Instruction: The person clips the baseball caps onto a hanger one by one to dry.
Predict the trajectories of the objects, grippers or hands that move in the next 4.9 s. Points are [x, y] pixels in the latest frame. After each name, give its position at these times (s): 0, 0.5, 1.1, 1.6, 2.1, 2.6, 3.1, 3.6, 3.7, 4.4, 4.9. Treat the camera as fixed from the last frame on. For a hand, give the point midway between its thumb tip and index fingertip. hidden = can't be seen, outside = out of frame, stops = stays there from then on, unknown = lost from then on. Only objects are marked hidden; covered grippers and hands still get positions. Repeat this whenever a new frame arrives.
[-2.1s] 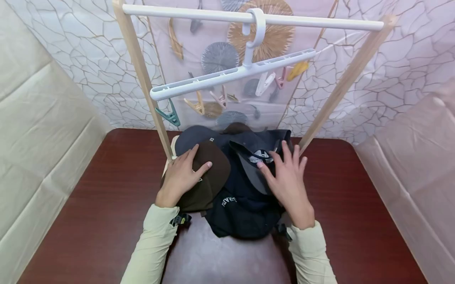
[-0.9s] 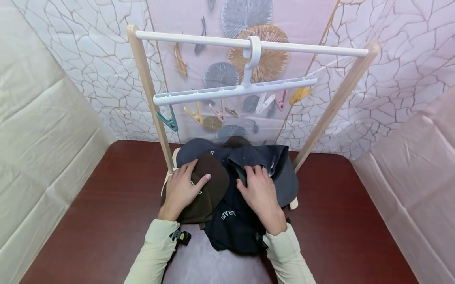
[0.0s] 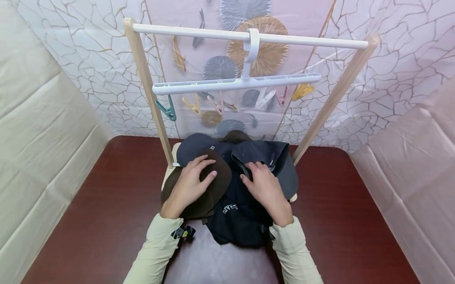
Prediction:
dark grey Colorado baseball cap: [269, 161] [270, 157] [259, 152] [257, 156] [248, 166] [244, 172] [236, 183] [233, 189] [233, 189] [234, 209] [233, 216]
left hand: [220, 166] [223, 169] [222, 168] [223, 161] [213, 155] [215, 162] [220, 163] [225, 165] [226, 167] [230, 176] [230, 179]
right hand: [247, 170] [257, 164] [275, 156] [279, 159] [277, 154] [272, 157] [266, 170] [261, 181] [263, 178] [250, 168] [243, 180]

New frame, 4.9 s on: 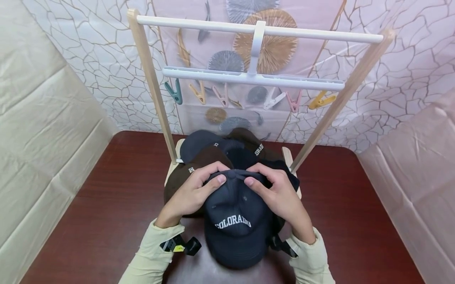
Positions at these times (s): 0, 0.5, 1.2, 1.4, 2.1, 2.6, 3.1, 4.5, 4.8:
dark grey Colorado baseball cap: [236, 215] [234, 225] [233, 221] [234, 218] [239, 210] [241, 209] [239, 211] [249, 206] [245, 201]
white hanger with coloured clips: [251, 79] [251, 79] [251, 79] [251, 79] [251, 79] [251, 79] [247, 78] [264, 86] [262, 85]
left hand: [234, 178] [233, 182] [240, 181] [235, 170] [227, 117] [220, 97] [216, 85] [260, 108] [256, 107]
right hand: [247, 179] [249, 185] [243, 186] [241, 188] [245, 181] [246, 181] [245, 182] [254, 170] [249, 163]

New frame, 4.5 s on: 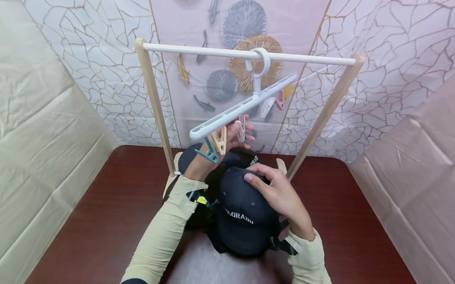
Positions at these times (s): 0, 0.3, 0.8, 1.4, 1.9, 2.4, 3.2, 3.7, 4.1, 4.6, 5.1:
dark grey Colorado baseball cap: [244, 210] [235, 202] [231, 198] [235, 191] [234, 189] [235, 189] [234, 186] [236, 184] [242, 184] [243, 178] [238, 173]
left hand: [251, 120] [249, 118] [247, 118] [252, 124] [252, 124] [253, 123] [249, 124] [248, 132] [238, 140] [230, 135] [201, 141]
right hand: [248, 176] [243, 169] [241, 164] [249, 157] [249, 155] [247, 153] [247, 144] [248, 143] [252, 146] [261, 146] [292, 148]

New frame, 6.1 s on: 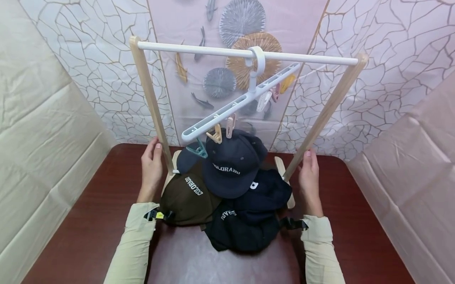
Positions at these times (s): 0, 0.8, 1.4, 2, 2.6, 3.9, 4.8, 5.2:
dark grey Colorado baseball cap: [232, 164] [232, 164] [232, 164] [232, 164] [232, 164] [237, 179] [219, 178] [203, 173]
wooden drying rack with white rail: [245, 54] [244, 57] [244, 63] stops
left hand: [164, 140] [163, 141] [164, 144] [163, 143] [155, 135] [221, 160] [210, 154] [194, 148]
right hand: [309, 148] [307, 150] [308, 159] [313, 167] [301, 169] [263, 171] [249, 180] [269, 178]

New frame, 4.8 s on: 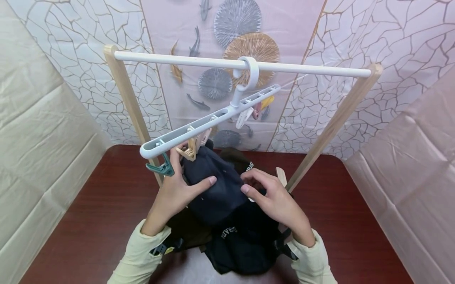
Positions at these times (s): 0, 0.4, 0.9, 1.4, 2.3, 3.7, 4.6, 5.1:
dark grey Colorado baseball cap: [213, 184] [197, 177] [190, 163] [188, 163] [204, 152] stops
brown Colorado baseball cap: [189, 227] [189, 227] [189, 227] [189, 227] [193, 230] [236, 176] [201, 176] [202, 194]
left hand: [205, 156] [189, 150] [182, 143] [187, 145] [203, 152] [195, 164] [194, 155] [200, 156]
right hand: [246, 183] [266, 180] [238, 192] [221, 186] [218, 211] [275, 163] [255, 197] [264, 175]

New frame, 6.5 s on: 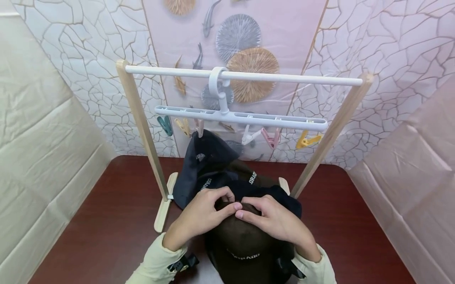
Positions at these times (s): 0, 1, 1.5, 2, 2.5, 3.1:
brown Colorado baseball cap: [242, 239] [242, 247] stops
white hanger with coloured clips: [225, 117] [225, 117] [223, 119] [227, 122] [241, 126] [237, 122]
left hand: [242, 203] [301, 136] [313, 144] [293, 179] [262, 191] [231, 185]

